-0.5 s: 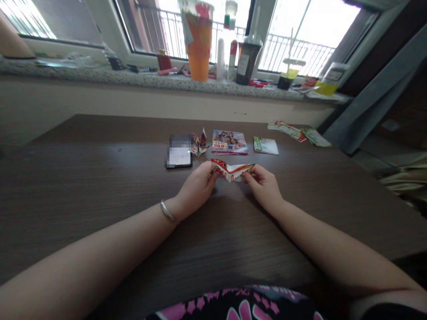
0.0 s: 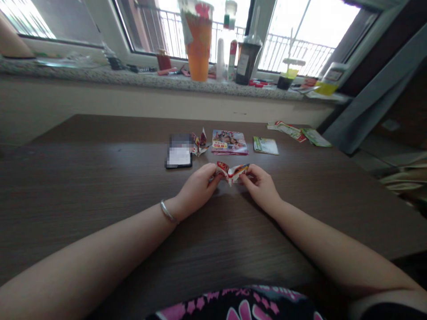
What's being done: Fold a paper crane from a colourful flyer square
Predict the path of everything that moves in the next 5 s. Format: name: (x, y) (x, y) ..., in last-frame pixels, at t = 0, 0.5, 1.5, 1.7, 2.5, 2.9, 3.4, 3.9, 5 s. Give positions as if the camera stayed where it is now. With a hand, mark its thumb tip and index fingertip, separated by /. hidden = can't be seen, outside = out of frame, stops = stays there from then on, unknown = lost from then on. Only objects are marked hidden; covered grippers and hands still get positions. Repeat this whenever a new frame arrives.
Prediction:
left hand: (222, 175)/(224, 178) (222, 175)/(225, 166) (225, 180)/(226, 173) (225, 179)/(226, 172) (225, 178)/(224, 167) (224, 184)/(232, 170) (226, 182)/(228, 178) (226, 177)/(226, 172) (225, 177)/(223, 176)
right hand: (239, 175)/(238, 178) (241, 174)/(240, 174) (238, 176)/(247, 167) (235, 181)/(238, 165) (234, 183)/(230, 168) (238, 177)/(234, 171) (236, 179)/(233, 179) (240, 174)/(239, 173) (241, 171)/(242, 172)

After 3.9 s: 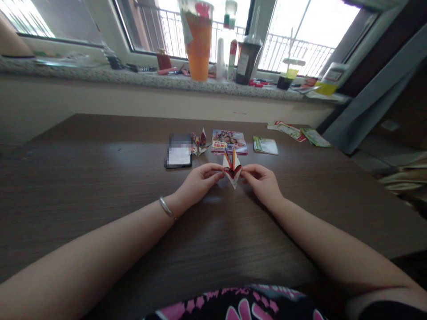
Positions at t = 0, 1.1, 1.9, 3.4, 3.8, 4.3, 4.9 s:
left hand: (226, 176)/(226, 171) (225, 176)/(223, 174) (227, 177)/(227, 172) (220, 170)/(217, 170) stops
right hand: (240, 173)/(239, 172) (241, 170)/(242, 171) (241, 170)/(243, 172) (244, 170)/(247, 172) (242, 169)/(246, 171) (244, 169)/(250, 171) (241, 172)/(244, 172)

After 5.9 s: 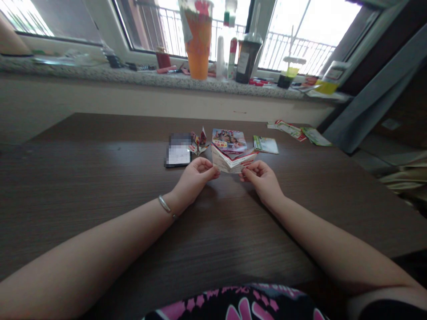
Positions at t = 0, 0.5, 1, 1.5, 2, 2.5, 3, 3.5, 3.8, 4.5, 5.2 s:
left hand: (221, 168)/(212, 166) (226, 173)/(221, 159) (222, 167)/(216, 168) (221, 168)/(211, 166) (225, 172)/(225, 170) (227, 176)/(228, 175) (226, 177)/(228, 176) (228, 179)/(231, 178) (230, 181)/(231, 178) (230, 184)/(232, 182) (228, 175)/(229, 182)
right hand: (242, 169)/(249, 171) (240, 171)/(247, 170) (242, 169)/(249, 169) (242, 169)/(249, 168) (240, 171)/(246, 168) (235, 174)/(239, 175) (233, 175)/(238, 174) (230, 179)/(233, 175) (230, 181)/(230, 172) (231, 182)/(229, 175) (235, 174)/(234, 174)

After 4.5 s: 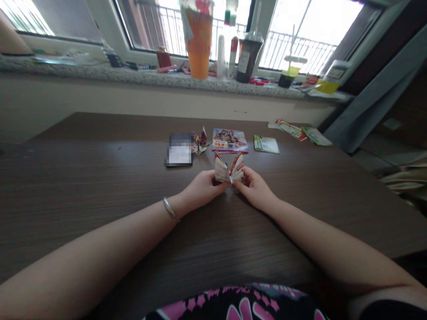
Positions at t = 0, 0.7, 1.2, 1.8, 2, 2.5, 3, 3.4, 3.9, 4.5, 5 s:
folded red and white flyer paper: (230, 171) (231, 170) (232, 175) (231, 178) (231, 181) (231, 181) (231, 184) stops
left hand: (231, 185)/(233, 182) (229, 176)/(230, 183) (230, 178)/(230, 179) (230, 179)/(228, 176) (229, 179)/(228, 175) (229, 179)/(228, 177) (232, 182)/(230, 180) (230, 182)/(230, 183) (230, 182)/(230, 185) (230, 181)/(231, 181) (233, 181)/(234, 180)
right hand: (231, 183)/(230, 176) (236, 175)/(235, 175) (236, 177)/(238, 178) (236, 179)/(238, 178) (235, 179)/(237, 181) (235, 180)/(236, 181) (235, 181)/(237, 183) (236, 182)/(237, 183) (236, 184)/(236, 184) (233, 183)/(235, 182) (233, 181)/(238, 179)

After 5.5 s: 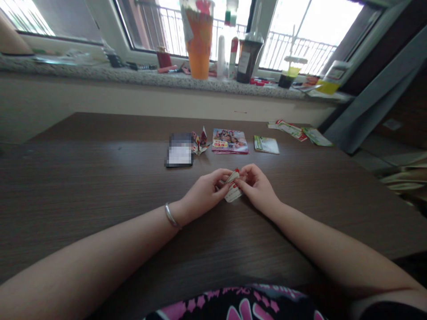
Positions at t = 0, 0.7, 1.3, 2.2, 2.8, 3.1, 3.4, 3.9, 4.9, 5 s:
folded red and white flyer paper: (232, 187) (228, 181) (227, 184) (230, 185) (230, 182) stops
left hand: (234, 186)/(236, 177) (227, 177)/(228, 173) (228, 190)/(233, 178) (230, 201)/(235, 178) (229, 202)/(234, 176) (230, 202)/(235, 178) (227, 202)/(233, 181) (225, 199)/(230, 184) (220, 198)/(232, 185) (220, 197)/(232, 184)
right hand: (234, 181)/(240, 177) (231, 186)/(237, 184) (232, 187)/(234, 187) (229, 197)/(234, 187) (230, 195)/(229, 196) (234, 190)/(229, 190) (235, 191)/(231, 189) (236, 189)/(234, 188) (235, 184)/(226, 176) (235, 183)/(227, 174)

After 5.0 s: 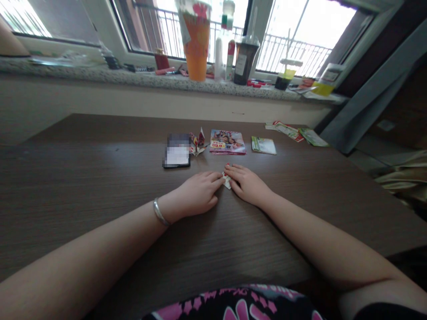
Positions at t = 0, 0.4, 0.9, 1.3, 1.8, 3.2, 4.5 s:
left hand: (216, 195)/(227, 182) (215, 192)/(227, 181) (216, 190)/(225, 185) (218, 185)/(225, 183) (214, 182)/(221, 177) (215, 183)/(218, 175) (210, 181)/(207, 185)
right hand: (231, 181)/(223, 172) (232, 179)/(225, 169) (231, 180)/(225, 168) (228, 183)/(227, 167) (227, 196)/(224, 179) (232, 183)/(228, 177) (235, 182)/(238, 184)

